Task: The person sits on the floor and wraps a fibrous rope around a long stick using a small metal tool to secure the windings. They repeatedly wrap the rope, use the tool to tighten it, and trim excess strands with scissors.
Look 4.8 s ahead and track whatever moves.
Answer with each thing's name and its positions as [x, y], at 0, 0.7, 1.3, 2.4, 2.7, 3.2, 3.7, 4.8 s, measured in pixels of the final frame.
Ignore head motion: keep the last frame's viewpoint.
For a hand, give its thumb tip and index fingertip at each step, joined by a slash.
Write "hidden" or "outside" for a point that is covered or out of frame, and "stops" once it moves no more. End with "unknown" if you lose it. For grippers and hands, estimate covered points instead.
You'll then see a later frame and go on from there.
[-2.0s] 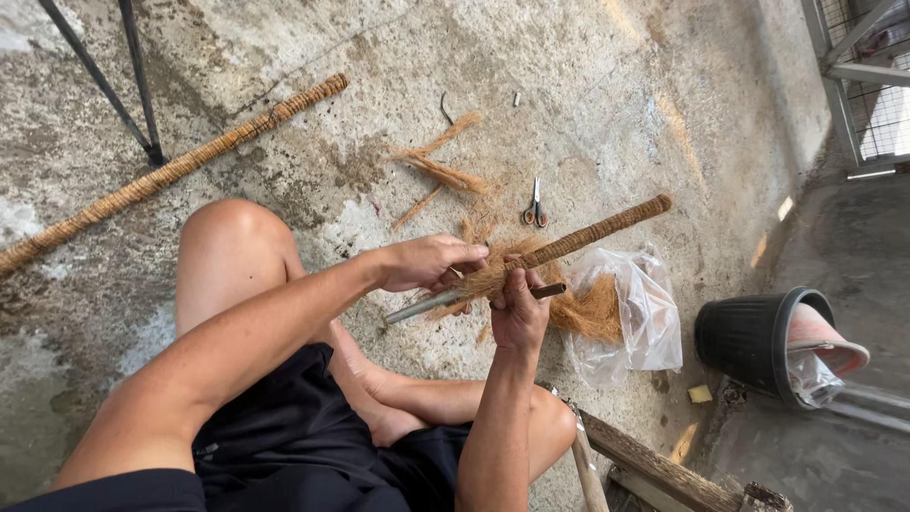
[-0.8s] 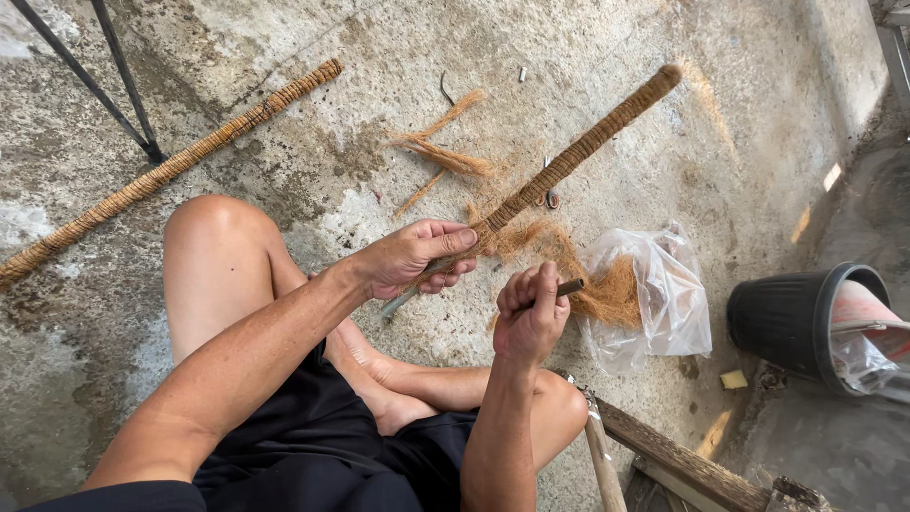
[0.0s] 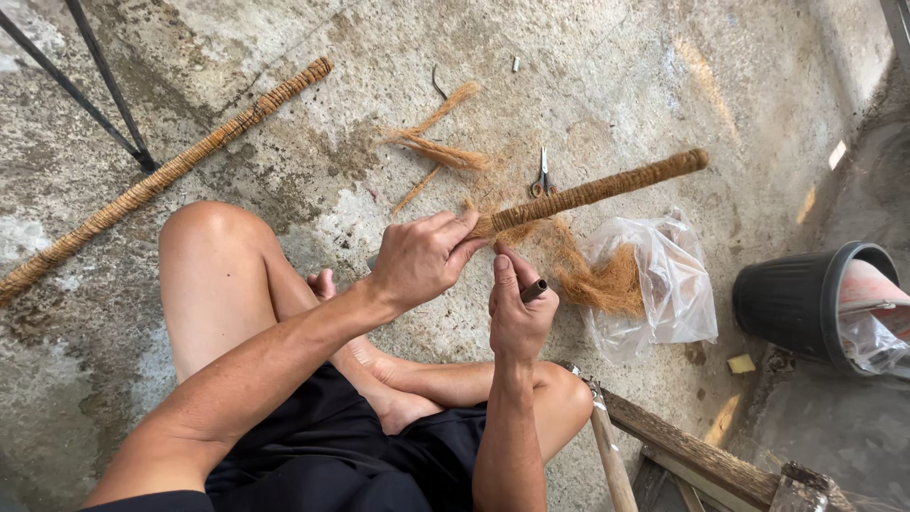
coir-wrapped pole: [547, 206] [553, 207] [552, 218] [532, 223] [516, 227] [509, 318] [537, 260] [488, 307]
small tube spool with black thread: [532, 292] [535, 281] [542, 289] [495, 309] [495, 326] [574, 267] [523, 282] [559, 296]
left hand: [482, 245]/[477, 214] [483, 274]/[486, 238] [497, 261]/[490, 275] [473, 244]/[469, 223] [456, 234]/[459, 228] [469, 294]/[474, 283] [470, 280]/[472, 271] [449, 296]/[441, 284]
right hand: [502, 259]/[501, 243] [508, 244]/[506, 246] [525, 258]/[513, 253] [482, 285]/[506, 307] [494, 303]/[518, 319] [537, 268]/[575, 272] [499, 281]/[509, 303] [521, 278]/[554, 291]

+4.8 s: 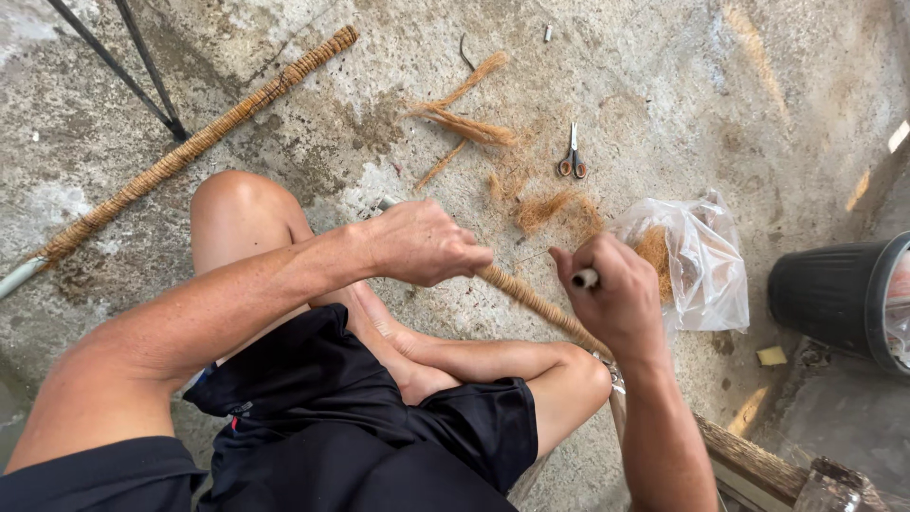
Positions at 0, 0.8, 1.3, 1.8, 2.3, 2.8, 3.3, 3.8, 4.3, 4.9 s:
coir-wrapped pole: [512, 287] [518, 206] [504, 268] [482, 344] [521, 233] [494, 165] [511, 298] [553, 255] [492, 195] [505, 322]
small tube spool with black thread: [587, 279] [497, 317] [500, 311] [516, 279] [493, 300] [482, 324] [597, 273] [544, 257] [457, 317] [544, 247]
left hand: [473, 274]/[466, 262] [468, 221]/[469, 219] [467, 262]/[452, 257] [433, 314]/[432, 300] [469, 250]/[463, 248] [454, 184]/[444, 178] [469, 285]/[457, 272] [473, 259]/[475, 253] [454, 208]/[444, 190] [456, 295]/[452, 282]
right hand: [548, 258]/[583, 274] [467, 302]/[478, 327] [489, 295]/[508, 305] [479, 293]/[514, 301] [461, 284]/[474, 310] [459, 303]/[479, 325] [556, 244]/[592, 263] [507, 254]/[524, 275] [442, 301]/[459, 317] [513, 249]/[550, 258]

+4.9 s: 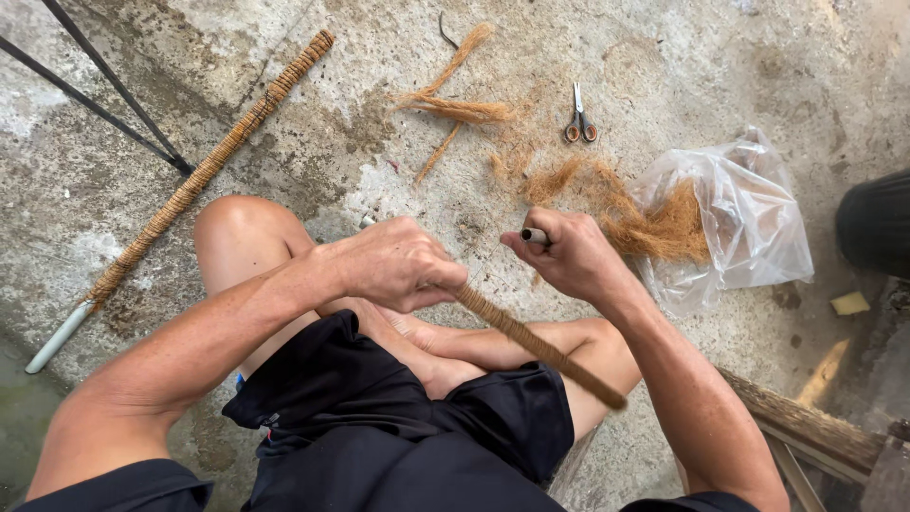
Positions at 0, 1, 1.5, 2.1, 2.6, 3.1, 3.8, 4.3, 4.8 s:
coir-wrapped pole: [500, 321] [494, 211] [501, 331] [516, 204] [502, 217] [479, 291] [511, 180] [568, 225] [594, 234]
small tube spool with black thread: [537, 236] [458, 347] [546, 271] [498, 281] [448, 327] [510, 288] [513, 287] [546, 277] [574, 289]
left hand: [447, 300]/[441, 288] [447, 233]/[441, 222] [450, 310]/[441, 301] [438, 250]/[438, 209] [445, 244]/[434, 232] [443, 289]/[435, 280] [450, 232]/[446, 224] [496, 265]/[485, 257] [517, 287]/[514, 308]
right hand: [504, 242]/[546, 247] [450, 325]/[467, 334] [506, 263]/[544, 270] [472, 276]/[483, 300] [430, 313]/[452, 321] [482, 279]/[508, 281] [478, 272]/[500, 299] [520, 253]/[521, 263] [540, 270]/[529, 256]

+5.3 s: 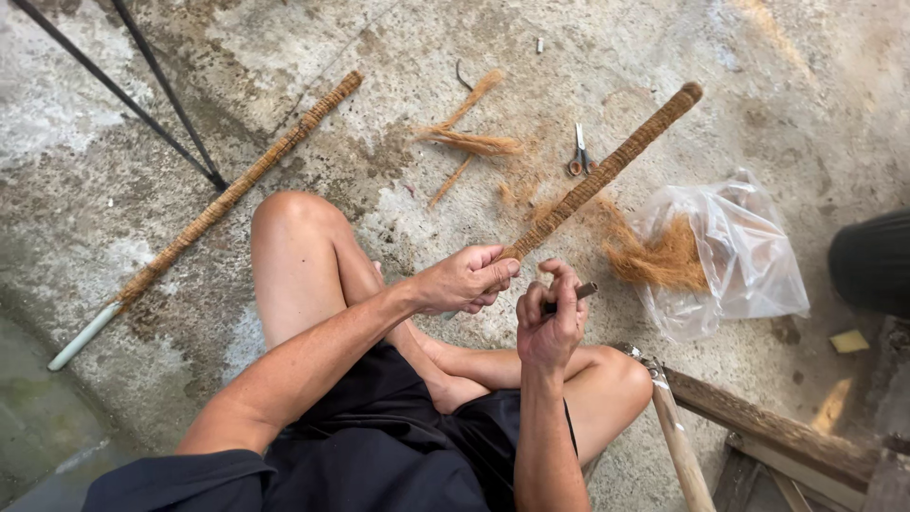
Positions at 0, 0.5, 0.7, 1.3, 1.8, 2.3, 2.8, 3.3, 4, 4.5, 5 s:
coir-wrapped pole: [562, 210] [524, 178] [524, 182] [510, 290] [556, 287] [530, 240] [523, 273] [556, 295] [518, 204] [513, 320] [537, 215]
small tube spool with black thread: [572, 297] [539, 298] [519, 313] [541, 302] [533, 275] [491, 321] [509, 327] [548, 273] [481, 365] [546, 310] [521, 298]
left hand: [516, 264]/[508, 277] [486, 232]/[477, 242] [481, 232]/[461, 232] [482, 282]/[484, 273] [473, 291]/[481, 282] [486, 268]/[473, 266] [473, 265]/[470, 259] [478, 296]/[488, 284] [467, 241]/[459, 248] [467, 289]/[481, 284] [473, 251]/[479, 235]
right hand: [570, 281]/[552, 278] [514, 280]/[515, 303] [498, 291]/[510, 312] [516, 283]/[541, 292] [498, 291]/[512, 299] [472, 305]/[482, 330] [501, 310]/[517, 318] [515, 282]/[534, 297] [465, 347]/[482, 365] [521, 287]/[545, 299] [493, 293]/[507, 316]

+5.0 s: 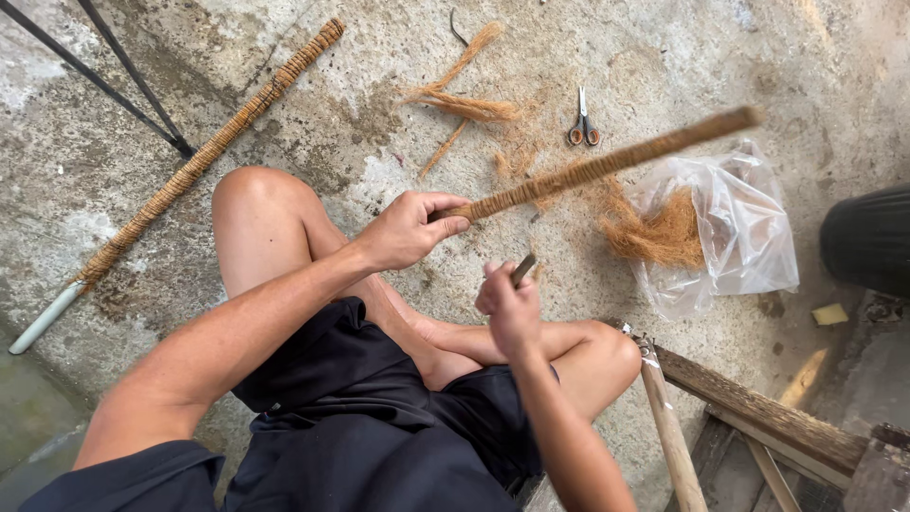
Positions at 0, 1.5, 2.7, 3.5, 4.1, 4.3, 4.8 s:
coir-wrapped pole: [540, 186] [526, 204] [522, 163] [559, 199] [563, 206] [576, 217] [606, 224]
small tube spool with black thread: [519, 273] [475, 310] [554, 286] [542, 263] [558, 277] [561, 291] [586, 320]
left hand: [471, 224]/[477, 206] [466, 232]/[456, 221] [462, 230]/[462, 224] [474, 244]/[496, 273] [474, 262]/[479, 283] [476, 267]/[481, 287] [496, 275]/[493, 263]
right hand: [490, 267]/[503, 291] [453, 293]/[472, 312] [528, 262]/[538, 289] [507, 257]/[494, 242] [537, 265]/[534, 242] [535, 276]/[533, 290] [569, 291]/[545, 319]

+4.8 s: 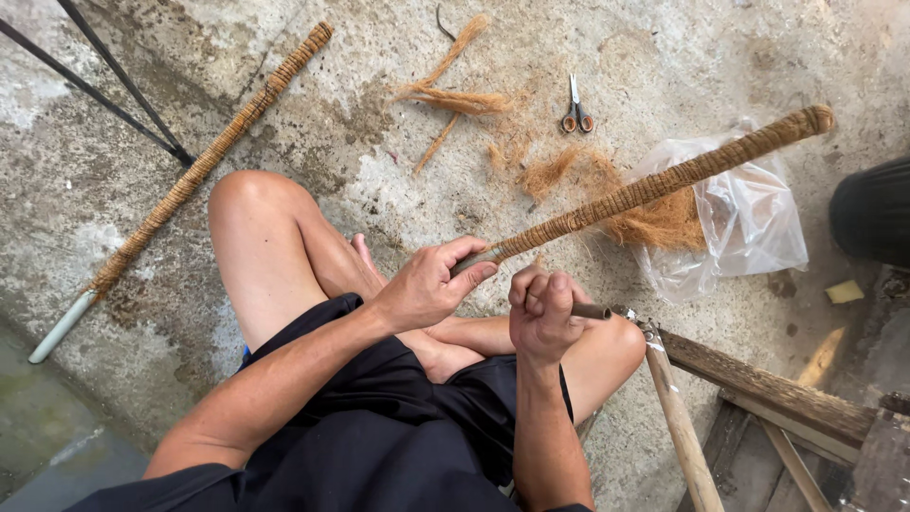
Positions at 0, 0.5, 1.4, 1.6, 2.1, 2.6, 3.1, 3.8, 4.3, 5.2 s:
coir-wrapped pole: [597, 210] [581, 189] [636, 250] [622, 234] [574, 215] [584, 227] [601, 229] [568, 222] [572, 215] [593, 223]
small tube spool with black thread: [583, 309] [547, 310] [514, 220] [521, 215] [538, 287] [534, 263] [525, 255] [492, 264] [520, 279] [511, 256]
left hand: [489, 269]/[487, 257] [490, 260]/[478, 247] [513, 305]/[543, 281] [507, 293]/[518, 235] [491, 268]/[488, 206] [490, 274]/[510, 228] [470, 277]/[512, 245] [477, 270]/[496, 227] [484, 269]/[492, 220] [472, 274]/[509, 240]
right hand: [563, 280]/[542, 310] [532, 282]/[515, 300] [517, 221]/[497, 228] [529, 221]/[506, 206] [566, 281]/[547, 254] [558, 269]/[562, 256] [528, 250]/[559, 224] [484, 293]/[531, 247] [515, 295]/[544, 251] [497, 268]/[535, 233]

